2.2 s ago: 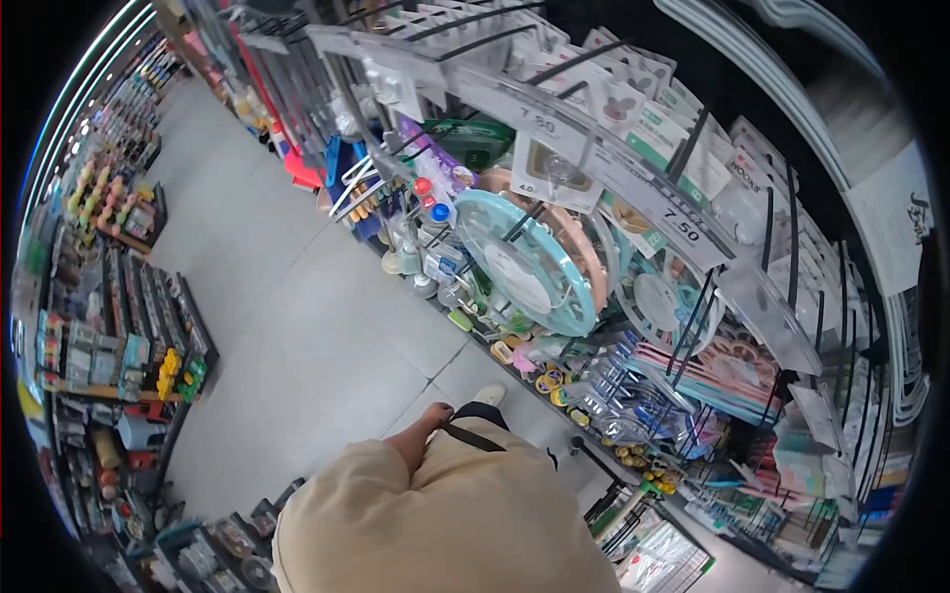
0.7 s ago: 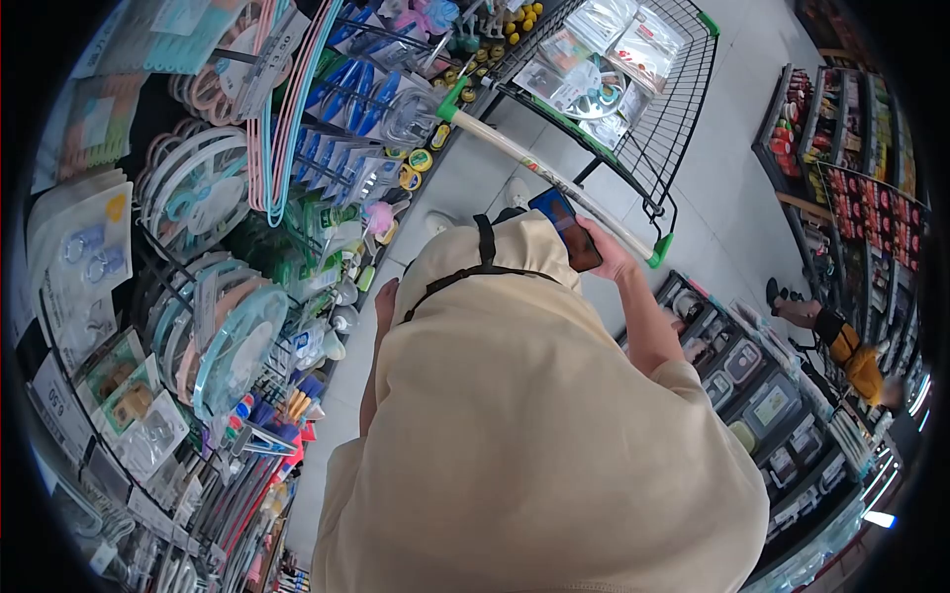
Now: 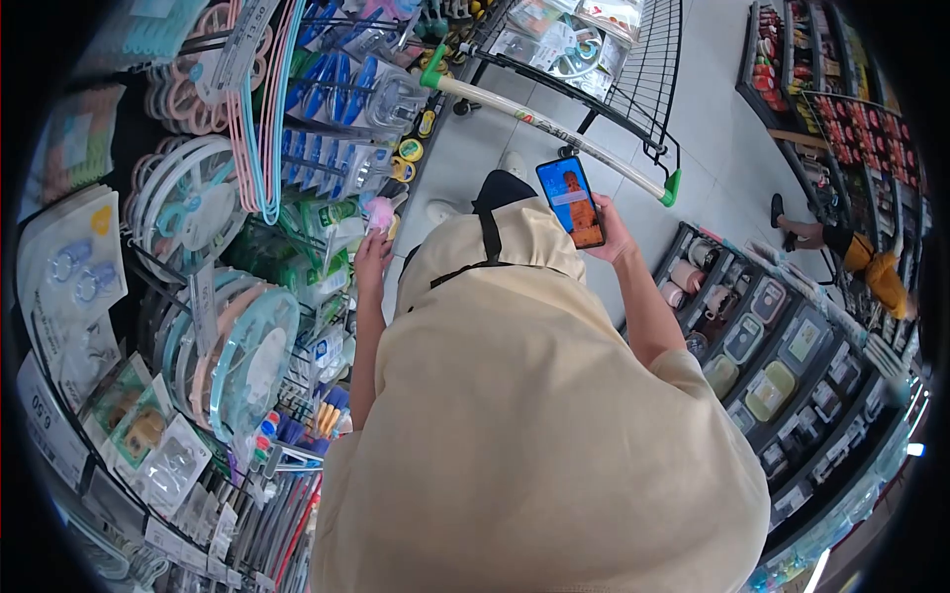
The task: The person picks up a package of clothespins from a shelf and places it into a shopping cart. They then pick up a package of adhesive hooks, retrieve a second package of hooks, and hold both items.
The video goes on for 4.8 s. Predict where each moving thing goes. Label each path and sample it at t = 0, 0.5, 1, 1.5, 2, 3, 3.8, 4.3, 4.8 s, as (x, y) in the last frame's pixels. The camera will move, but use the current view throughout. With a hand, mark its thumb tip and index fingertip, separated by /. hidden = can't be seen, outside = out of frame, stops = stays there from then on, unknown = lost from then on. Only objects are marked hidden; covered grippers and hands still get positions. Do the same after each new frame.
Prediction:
smartphone: (572, 203) (595, 233) (642, 269) (647, 243) hidden hidden hidden hidden hidden
pack of pastel clothespins: (530, 18) (530, 18) (530, 18) (530, 18) (530, 18) (536, 13) (557, 11) (641, 51) (653, 105)
left hand: (377, 236)/(379, 229) (402, 243)/(401, 239) (402, 201)/(401, 196) (379, 88)/(373, 80) (493, 15)/(496, 12) (534, 15)/(528, 25) (553, 9)/(548, 14) (626, 56)/(621, 49) (614, 98)/(608, 87)
right hand: (591, 193)/(561, 198) (596, 221)/(580, 229) (632, 280)/(621, 257) (635, 243)/(629, 224) (621, 241)/(613, 231) (650, 144)/(652, 133) (658, 144)/(660, 134) (661, 131)/(673, 127) (664, 122)/(668, 110)

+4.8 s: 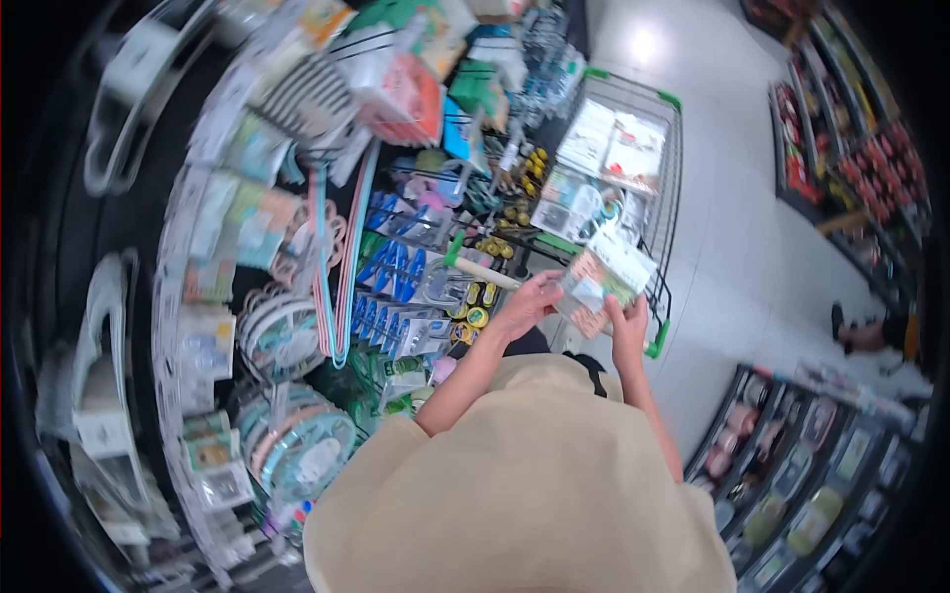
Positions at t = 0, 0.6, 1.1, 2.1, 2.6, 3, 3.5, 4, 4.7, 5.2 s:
pack of pastel clothespins: (603, 282) (472, 315) (396, 347) (274, 254) (248, 229) (244, 218) (250, 235) (249, 244) (247, 222) (247, 222)
left hand: (560, 288)/(565, 275) (447, 320)/(455, 306) (377, 367)/(379, 350) (244, 289)/(235, 265) (222, 263)/(223, 249) (211, 255)/(206, 240) (225, 263)/(202, 248) (241, 302)/(224, 287) (304, 348)/(298, 326) (437, 330)/(441, 316)
right hand: (607, 298)/(622, 281) (485, 318)/(487, 295) (409, 355)/(402, 331) (272, 284)/(243, 255) (235, 280)/(200, 242) (231, 266)/(207, 221) (218, 270)/(198, 230) (229, 264)/(209, 231) (373, 252)/(342, 234) (580, 317)/(594, 300)

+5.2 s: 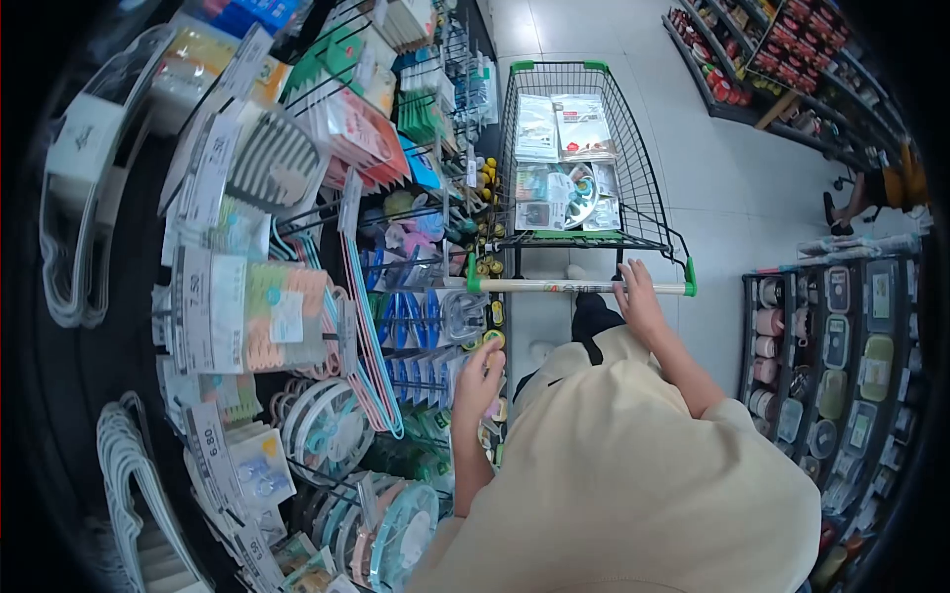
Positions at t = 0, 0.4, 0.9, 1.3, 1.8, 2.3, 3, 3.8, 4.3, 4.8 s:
pack of pastel clothespins with blue dot: (534, 185) (534, 185) (534, 185) (534, 185) (544, 181) (549, 177) (595, 156) (549, 168) (509, 181) (428, 236)
left hand: (500, 354)/(496, 339) (493, 247)/(483, 235) (491, 232)/(473, 223) (502, 235)/(497, 237) (513, 225)/(510, 222) (510, 222)/(508, 222) (508, 212)/(503, 216) (505, 223)/(498, 223) (498, 243)/(488, 234) (383, 266)/(354, 245)
right hand: (617, 286)/(623, 266) (631, 248)/(638, 233) (617, 225)/(620, 225) (565, 200)/(567, 203) (540, 174)/(554, 185) (548, 172)/(553, 183) (611, 162)/(602, 163) (573, 172)/(562, 172) (533, 181)/(523, 177) (458, 224)/(434, 212)

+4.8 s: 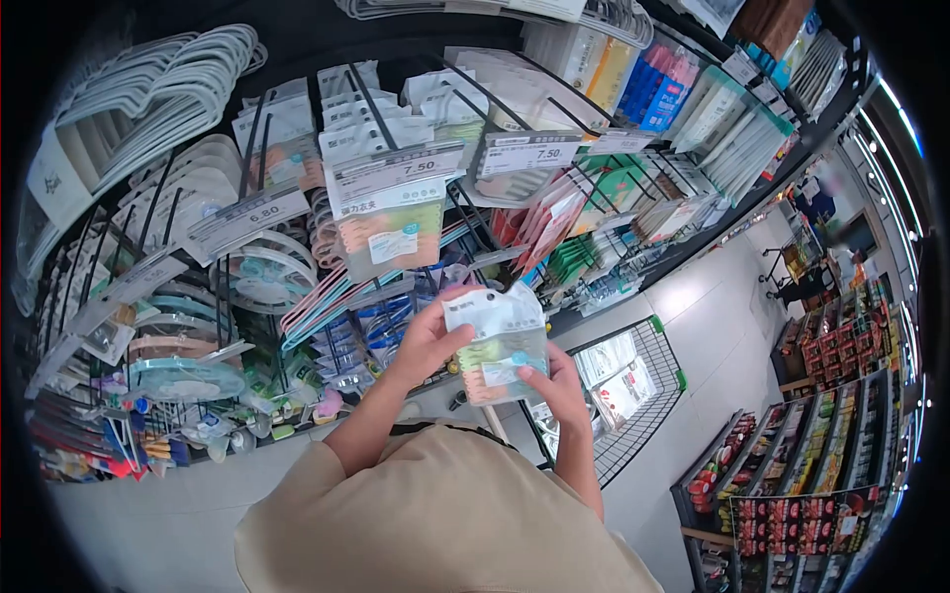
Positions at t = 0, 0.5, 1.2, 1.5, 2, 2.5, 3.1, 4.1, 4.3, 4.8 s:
pack of pastel clothespins with blue dot: (499, 344) (426, 275) (410, 253) (403, 243) (393, 237) (385, 226) (378, 219) (386, 214) (399, 199) (399, 199)
left hand: (472, 328)/(478, 290) (369, 225)/(389, 214) (375, 189)/(382, 180) (372, 191)/(378, 175) (362, 186)/(364, 161) (353, 177)/(358, 156) (382, 258)/(347, 211) (375, 286)/(354, 245) (374, 328)/(375, 304) (527, 374)/(534, 366)
right hand: (520, 369)/(519, 340) (462, 293)/(479, 241) (458, 250)/(466, 196) (457, 246)/(466, 193) (439, 243)/(451, 182) (423, 245)/(437, 190) (422, 240)/(437, 187) (450, 273)/(465, 220) (518, 329)/(532, 299) (566, 474)/(571, 473)

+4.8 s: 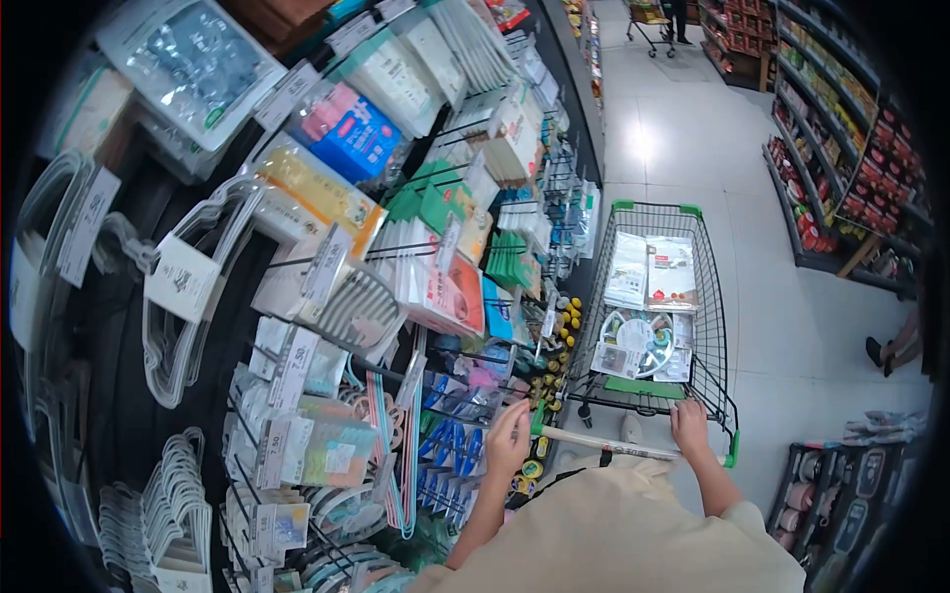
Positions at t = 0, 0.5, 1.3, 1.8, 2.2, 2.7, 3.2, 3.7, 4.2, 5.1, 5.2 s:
white adhesive hook package: (615, 359) (615, 359) (615, 359) (615, 359) (615, 359) (615, 359) (615, 359) (615, 359) (615, 359) (629, 307) (627, 302)
shopping cart with green trim: (649, 319) (671, 308) (682, 291) (671, 269) (664, 250) (666, 244) (661, 234) (651, 222) (645, 221) (660, 209) (660, 204)
left hand: (523, 417)/(524, 404) (580, 402)/(577, 387) (587, 385)/(583, 380) (588, 351)/(583, 348) (590, 324)/(584, 324) (591, 313)/(586, 314) (590, 303)/(584, 304) (589, 298)/(585, 297) (629, 290)/(628, 289) (635, 272)/(637, 270) (632, 259)/(629, 258)
right hand: (675, 411)/(678, 404) (699, 428)/(702, 416) (715, 416)/(718, 398) (715, 375)/(716, 360) (714, 345)/(715, 331) (714, 331)/(715, 318) (711, 319)/(711, 306) (713, 312)/(711, 298) (710, 310)/(707, 294) (721, 293)/(717, 278) (722, 288)/(718, 274)

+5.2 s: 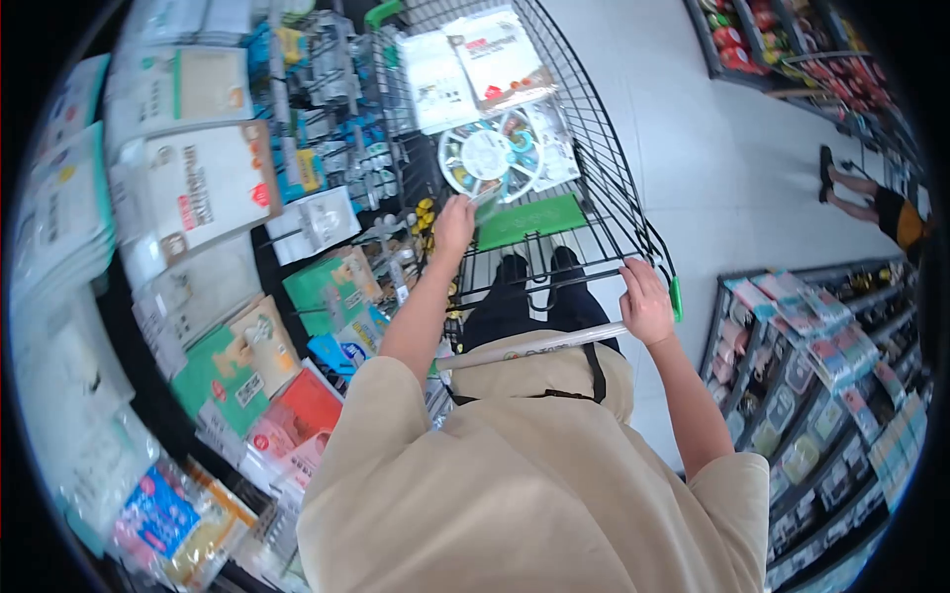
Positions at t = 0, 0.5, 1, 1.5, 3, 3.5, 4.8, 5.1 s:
white adhesive hook package: (482, 203) (432, 239) (428, 205) (429, 229) (474, 362) (486, 390) (510, 462) (503, 471)
shopping cart with green trim: (502, 145) (511, 115) (531, 114) (543, 155) (550, 378) (565, 418) (553, 490) (550, 501)
left hand: (473, 205)/(468, 202) (415, 277)/(417, 279) (449, 251)/(445, 262) (455, 281)/(450, 290) (492, 430)/(488, 429) (509, 454)/(505, 451) (522, 502)/(521, 499) (518, 512)/(515, 507)
right hand: (630, 291)/(625, 270) (639, 244)/(633, 220) (648, 213)/(643, 192) (649, 252)/(647, 232) (640, 394)/(640, 381) (641, 424)/(641, 412) (622, 478)/(622, 472) (613, 491)/(613, 484)

